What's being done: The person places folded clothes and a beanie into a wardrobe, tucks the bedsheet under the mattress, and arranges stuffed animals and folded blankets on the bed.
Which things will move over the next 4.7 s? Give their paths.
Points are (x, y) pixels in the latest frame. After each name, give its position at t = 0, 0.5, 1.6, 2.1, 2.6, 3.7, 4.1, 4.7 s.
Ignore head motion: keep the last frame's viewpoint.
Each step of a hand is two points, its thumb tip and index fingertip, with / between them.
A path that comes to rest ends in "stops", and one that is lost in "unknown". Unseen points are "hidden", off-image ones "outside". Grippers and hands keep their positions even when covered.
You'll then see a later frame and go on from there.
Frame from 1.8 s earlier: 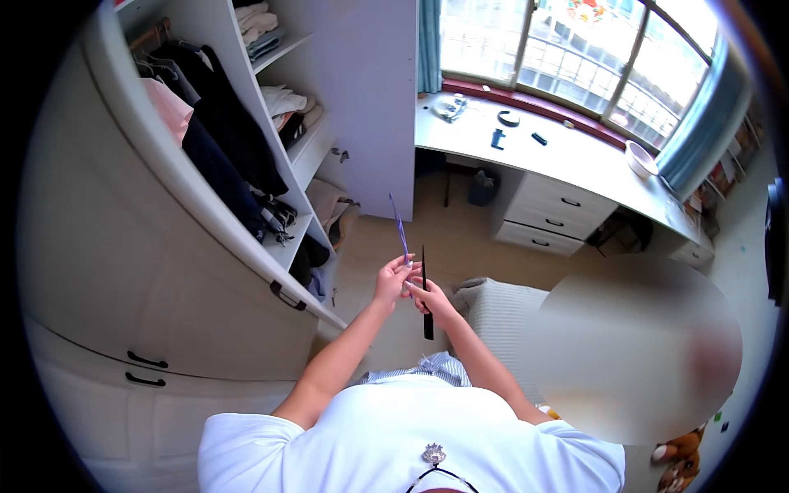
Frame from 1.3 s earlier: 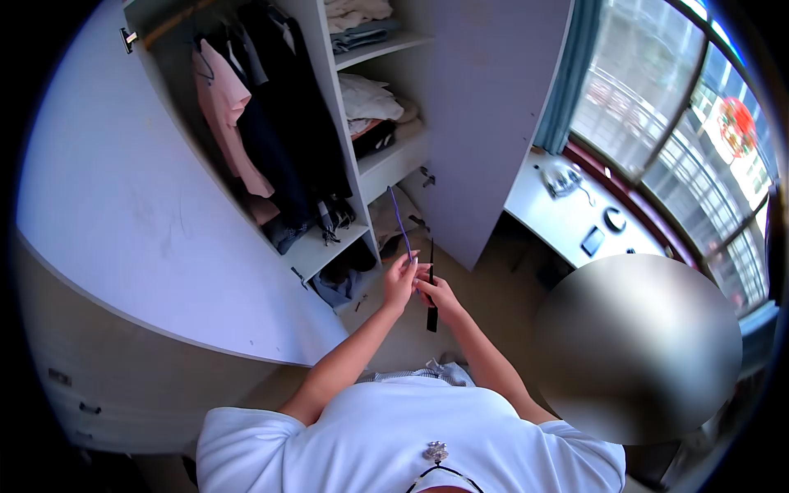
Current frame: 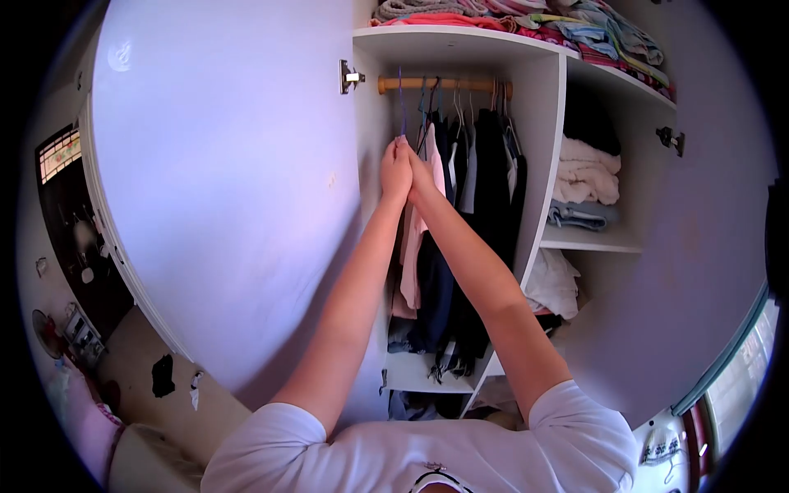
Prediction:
black tail comb: hidden hidden (479, 346) (569, 473) (615, 489) (637, 490) stops
white beanie with black snowflake pattern: (660, 446) (660, 446) (660, 446) (660, 446) (660, 446) (672, 441) (645, 450) (540, 482)
left hand: (402, 139)/(403, 137) (410, 110)/(412, 116) (467, 357)/(467, 338) (571, 475)/(577, 463) outside/(608, 491) (670, 440)/(670, 437) (646, 455)/(650, 441) (526, 478)/(526, 473)
right hand: (402, 143)/(395, 155) (407, 111)/(399, 118) (472, 344)/(464, 340) (583, 462)/(569, 460) (615, 486)/(608, 491) (660, 459)/(665, 458) (658, 455)/(652, 450) (567, 453)/(562, 445)

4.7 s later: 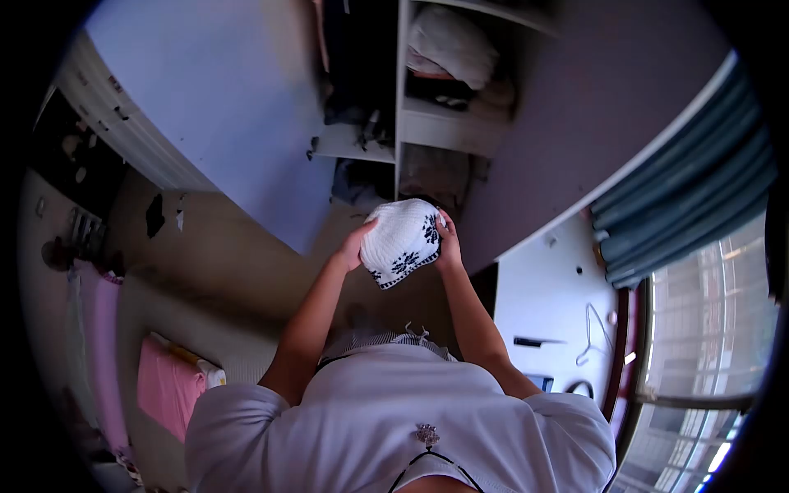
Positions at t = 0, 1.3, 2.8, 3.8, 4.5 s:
white beanie with black snowflake pattern: (402, 242) outside outside outside outside
left hand: (374, 220)/(386, 222) outside outside outside outside
right hand: (437, 219)/(437, 210) outside outside outside outside

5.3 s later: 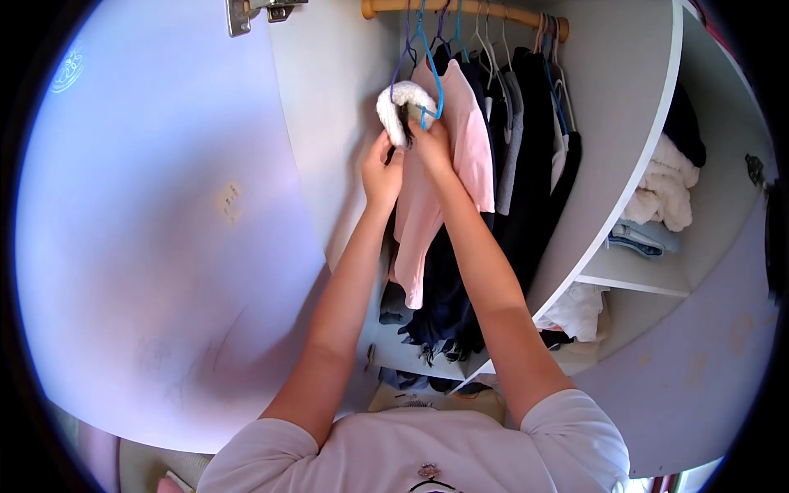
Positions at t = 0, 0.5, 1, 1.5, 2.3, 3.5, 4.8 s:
left hand: (399, 149)/(386, 128) (404, 211)/(395, 188) (417, 360)/(414, 338) (380, 425)/(385, 417) outside unknown
right hand: (409, 121)/(411, 110) (411, 207)/(415, 183) (430, 360)/(436, 336) (478, 437)/(480, 430) (401, 468)/(400, 468) unknown

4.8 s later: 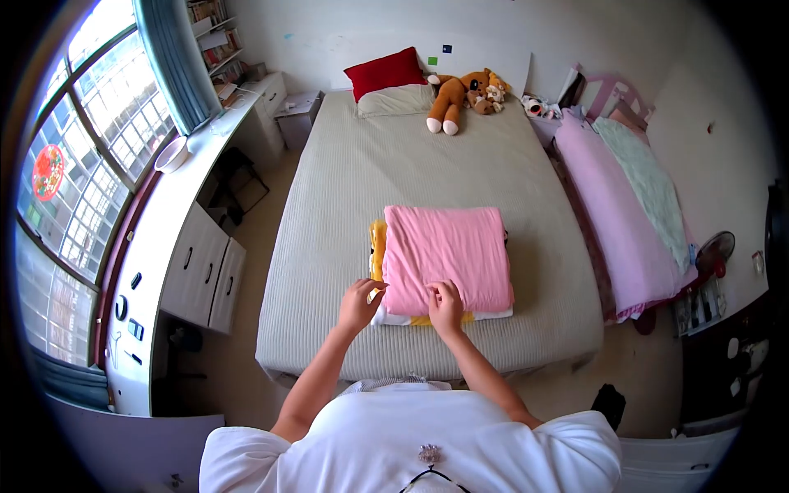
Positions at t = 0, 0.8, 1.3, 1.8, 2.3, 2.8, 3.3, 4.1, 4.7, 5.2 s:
left hand: (383, 293)/(384, 287) (523, 350)/(531, 331) (605, 370)/(612, 354) (655, 333)/(660, 323) (663, 303)/(665, 298) (676, 271)/(675, 267) (659, 226)/(659, 221) (625, 155)/(625, 153) (589, 114)/(590, 113) (568, 96)/(567, 94)
right hand: (432, 291)/(431, 287) (526, 356)/(541, 337) (607, 373)/(620, 361) (654, 336)/(661, 328) (667, 304)/(671, 296) (680, 273)/(680, 268) (662, 229)/(662, 224) (628, 156)/(629, 154) (600, 116)/(601, 115) (572, 97)/(572, 95)

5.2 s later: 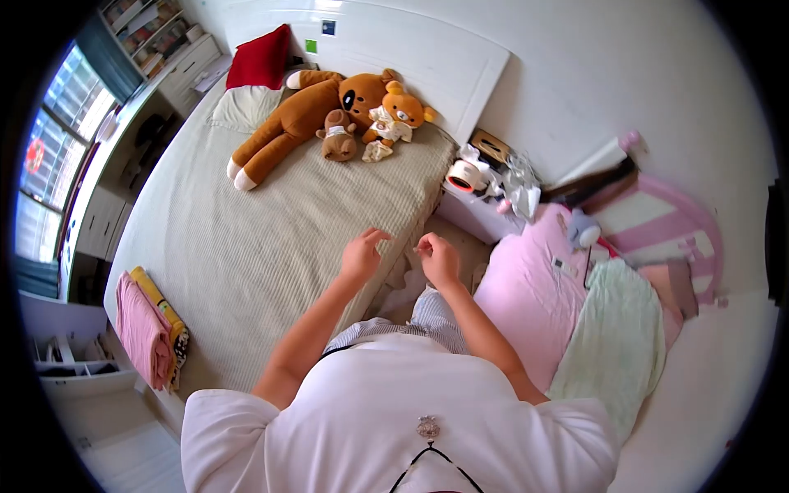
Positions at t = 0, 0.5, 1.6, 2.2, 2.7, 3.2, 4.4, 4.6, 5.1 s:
large brown teddy bear: (303, 116) (303, 116) (314, 104) (315, 98) (304, 114) (304, 105) (312, 105) (309, 98) (302, 116)
small brown capybara plush: (338, 136) (338, 136) (338, 136) (338, 136) (338, 136) (338, 136) (345, 122) (344, 98) (344, 103)
left hand: (375, 248)/(389, 240) (428, 139)/(435, 135) (320, 98)/(309, 84) (303, 101)/(303, 99) (310, 107)/(299, 101) (324, 85)/(321, 82) (349, 117)/(337, 108) (350, 108)/(342, 95) (345, 100)/(334, 89)
right hand: (421, 249)/(423, 246) (448, 141)/(449, 138) (366, 77)/(379, 71) (335, 27)/(332, 26) (305, 58)/(302, 49) (323, 71)/(319, 56) (350, 104)/(356, 95) (337, 72)/(341, 66) (380, 123)/(380, 124)

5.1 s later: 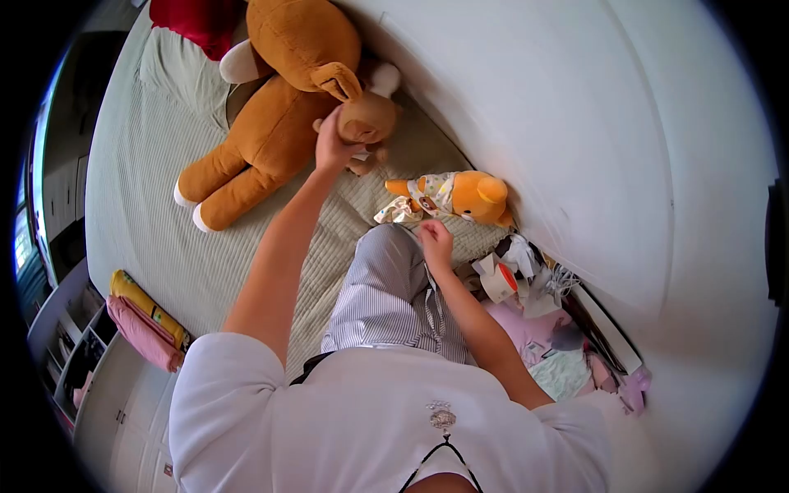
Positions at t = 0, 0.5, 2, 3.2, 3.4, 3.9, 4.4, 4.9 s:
small brown capybara plush: (364, 127) (363, 131) (351, 141) stops
left hand: (365, 144)/(344, 105) (363, 158)/(328, 133) (403, 257)/(377, 230) (360, 452)/(342, 461) (349, 462)/(337, 471) unknown
right hand: (422, 227)/(421, 224) (447, 208)/(453, 202) (431, 261)/(471, 227) (362, 452)/(350, 456) (349, 463)/(337, 467) (334, 472)/(323, 475) (308, 480)/(301, 482) (282, 476)/(277, 478)

